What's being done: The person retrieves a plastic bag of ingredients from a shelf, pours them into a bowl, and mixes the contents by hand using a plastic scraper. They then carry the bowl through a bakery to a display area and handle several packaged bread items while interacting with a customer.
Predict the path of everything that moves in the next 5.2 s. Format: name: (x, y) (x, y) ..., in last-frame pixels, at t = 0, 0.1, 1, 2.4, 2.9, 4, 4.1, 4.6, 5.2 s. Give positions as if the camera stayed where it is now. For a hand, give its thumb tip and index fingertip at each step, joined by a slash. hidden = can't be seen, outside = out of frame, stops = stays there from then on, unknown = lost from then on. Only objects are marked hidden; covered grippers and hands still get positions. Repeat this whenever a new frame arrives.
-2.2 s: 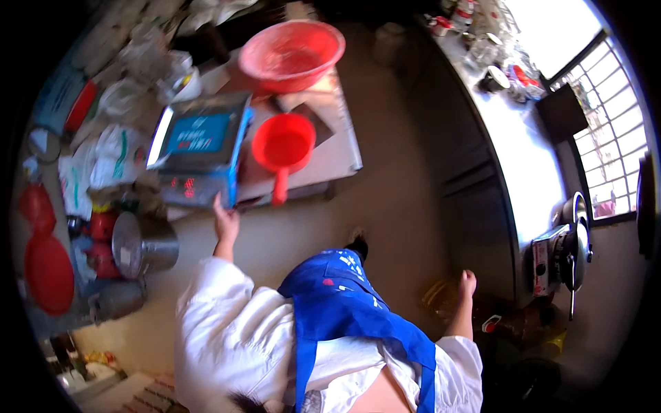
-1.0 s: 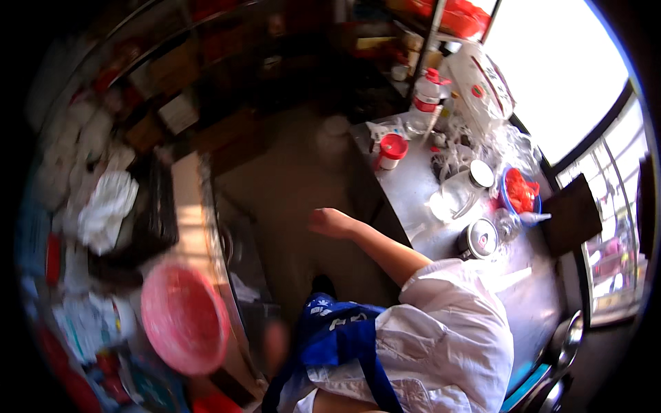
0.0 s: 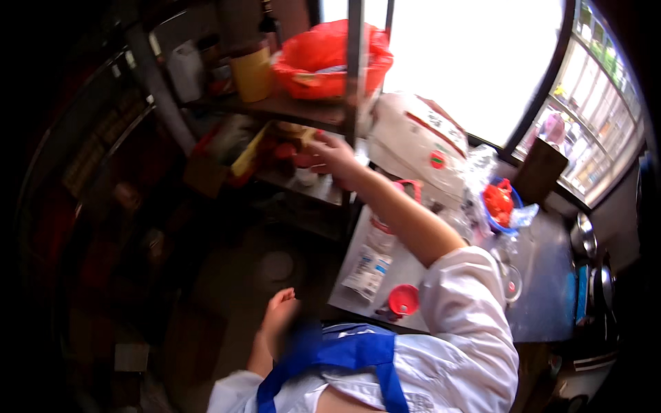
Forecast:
red plastic bag: (330, 57) (330, 57) (324, 52) (415, 299) (486, 379) (544, 405) (542, 408) (544, 394) (559, 306)
cream plastic mixing bowl: (328, 83) (328, 83) (307, 84) (380, 320) (454, 385) (527, 400) (524, 404) (522, 397) (536, 326)
clear plastic packet with grey contents: (333, 70) (333, 70) (323, 69) (385, 333) (452, 390) outside hidden hidden (599, 337)
left hand: (294, 298)/(295, 290) (270, 267)/(270, 257) (268, 84)/(266, 67) (329, 346)/(331, 344) (430, 383)/(436, 379) (536, 390)/(533, 391) (534, 393)/(532, 394) (536, 384)/(531, 386) (537, 322)/(532, 322)
right hand: (307, 144)/(306, 139) (303, 128)/(306, 130) (319, 94)/(314, 93) (388, 347)/(405, 346) (456, 388)/(460, 384) outside unknown

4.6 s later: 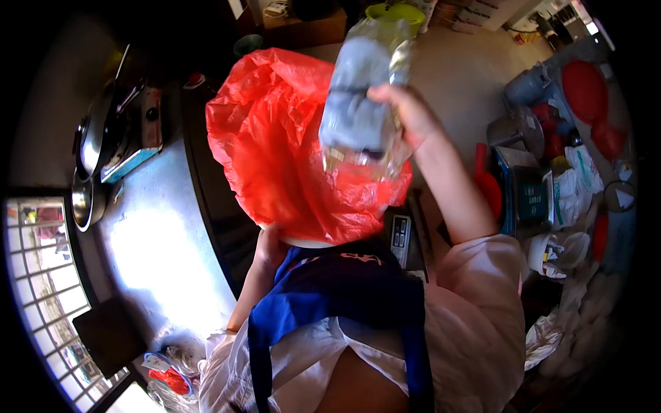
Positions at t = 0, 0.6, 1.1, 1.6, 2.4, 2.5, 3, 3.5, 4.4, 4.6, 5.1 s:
red plastic bag: (294, 150) (175, 240) (203, 289) (161, 292) (138, 241) (134, 224) (119, 235) (130, 240) (130, 240) (130, 240) hidden
cream plastic mixing bowl: (310, 186) (213, 255) (226, 285) (185, 293) (171, 285) (171, 285) (171, 285) (170, 283) (249, 139) (281, 103) (334, 61)
clear plastic packet with grey contents: (364, 98) (125, 188) (128, 293) (122, 274) (172, 240) (182, 233) (257, 212) (238, 214) (351, 160) (365, 143) (386, 115)
left hand: (282, 224)/(287, 213) (214, 308)/(217, 296) (238, 321)/(238, 318) (183, 338)/(174, 338) (92, 253)/(90, 241) (75, 235)/(71, 222) (94, 269)/(96, 267) (178, 318)/(184, 313) (237, 173)/(243, 169) (265, 139)/(270, 139) (307, 75)/(315, 78)
right hand: (372, 92)/(355, 90) (103, 171)/(109, 172) (125, 295)/(125, 289) (122, 278)/(119, 271) (166, 239)/(168, 234) (175, 232)/(179, 226) (255, 208)/(252, 204) (234, 206)/(232, 207) (359, 154)/(347, 154) (372, 140)/(360, 140) (398, 110)/(392, 107)

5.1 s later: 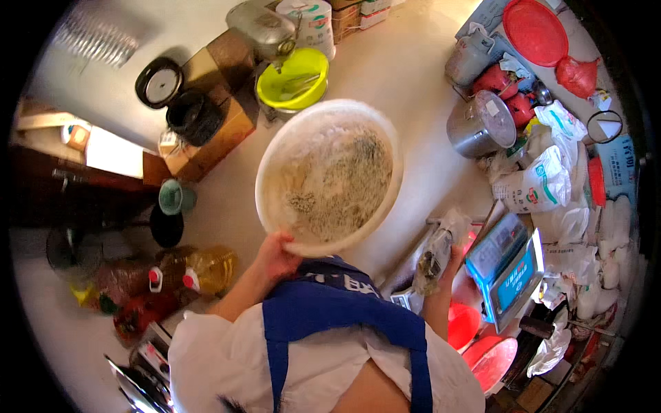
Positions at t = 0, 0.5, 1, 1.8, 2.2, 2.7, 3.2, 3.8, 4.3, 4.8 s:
cream plastic mixing bowl: (329, 178) (372, 60) (395, 14) outside outside outside outside outside outside outside
clear plastic packet with grey contents: (439, 253) (462, 156) (469, 45) (499, 23) outside outside outside outside outside (531, 1)
left hand: (296, 231)/(308, 218) (333, 88)/(340, 89) (373, 27)/(373, 34) outside outside outside outside outside outside outside
right hand: (456, 243)/(443, 232) (478, 150)/(462, 145) (479, 42)/(470, 42) (504, 21)/(500, 23) outside outside outside outside outside (534, 2)/(533, 3)

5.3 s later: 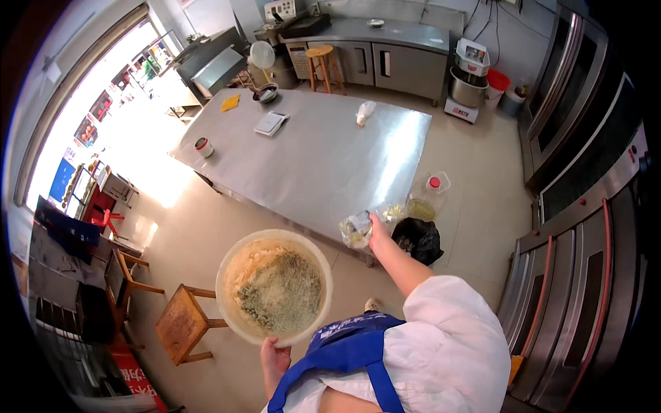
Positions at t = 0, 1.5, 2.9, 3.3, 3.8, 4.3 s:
cream plastic mixing bowl: (274, 287) (403, 159) (399, 140) (399, 146) (396, 138) (390, 143)
clear plastic packet with grey contents: (368, 224) (541, 280) (476, 87) (412, 84) (333, 97) (322, 96)
left hand: (274, 339)/(274, 330) (412, 190)/(413, 192) (426, 158)/(424, 159) (430, 156)/(428, 159) (428, 134)/(424, 137) (422, 136)/(419, 139)
right hand: (369, 215)/(369, 218) (542, 283)/(537, 282) (474, 89)/(470, 94) (407, 88)/(403, 93) (324, 106)/(325, 111) (344, 99)/(345, 105)

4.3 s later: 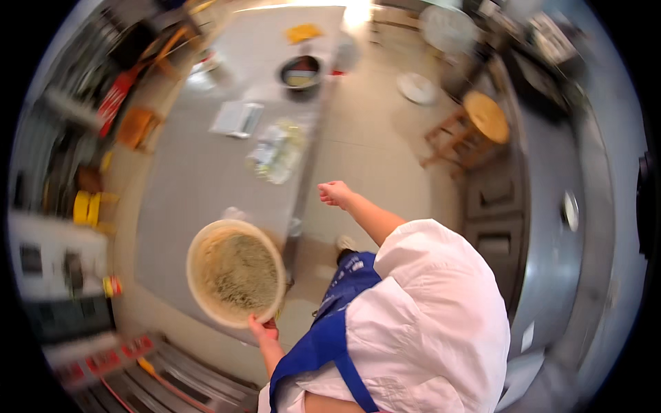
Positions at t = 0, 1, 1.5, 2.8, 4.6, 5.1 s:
cream plastic mixing bowl: (236, 274) (231, 305) (240, 299) (252, 297) (244, 283) (243, 283)
white plastic scraper: (528, 336) (538, 330) (536, 326) (209, 331) (200, 298) (203, 324)
left hand: (250, 315)/(257, 310) (249, 317)/(252, 307) (259, 327)/(265, 320) (253, 344)/(248, 342) (266, 329)/(255, 329) (258, 324)/(239, 331)
right hand: (318, 186)/(321, 189) (525, 325)/(523, 341) (530, 311)/(527, 317) (233, 301)/(234, 302) (240, 254)/(240, 248) (243, 284)/(239, 283)

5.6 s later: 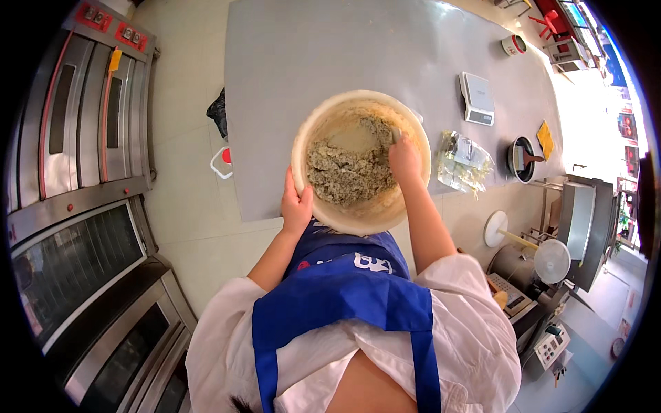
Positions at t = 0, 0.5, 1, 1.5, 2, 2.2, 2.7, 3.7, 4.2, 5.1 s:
cream plastic mixing bowl: (360, 162) (368, 165) (370, 161) (369, 170) (371, 169) (370, 168) (374, 170) (389, 174) (372, 167) (375, 170)
white plastic scraper: (396, 137) (395, 156) (390, 129) (398, 158) (380, 133) (339, 129) (349, 175) (371, 155) (380, 147) (384, 158)
left hand: (308, 188)/(294, 166) (315, 206)/(303, 184) (312, 157)/(306, 135) (318, 202)/(308, 184) (314, 183)/(301, 158) (314, 181)/(302, 157) (316, 159)/(310, 144) (344, 164)/(338, 142) (317, 162)/(313, 148) (328, 163)/(323, 145)
right hand: (396, 146)/(402, 141) (399, 169)/(400, 162) (393, 134)/(398, 128) (402, 171)/(405, 163) (388, 135)/(392, 132) (355, 133)/(352, 128) (374, 179)/(376, 176) (383, 139)/(381, 137) (392, 152)/(394, 151) (399, 157)/(396, 153)

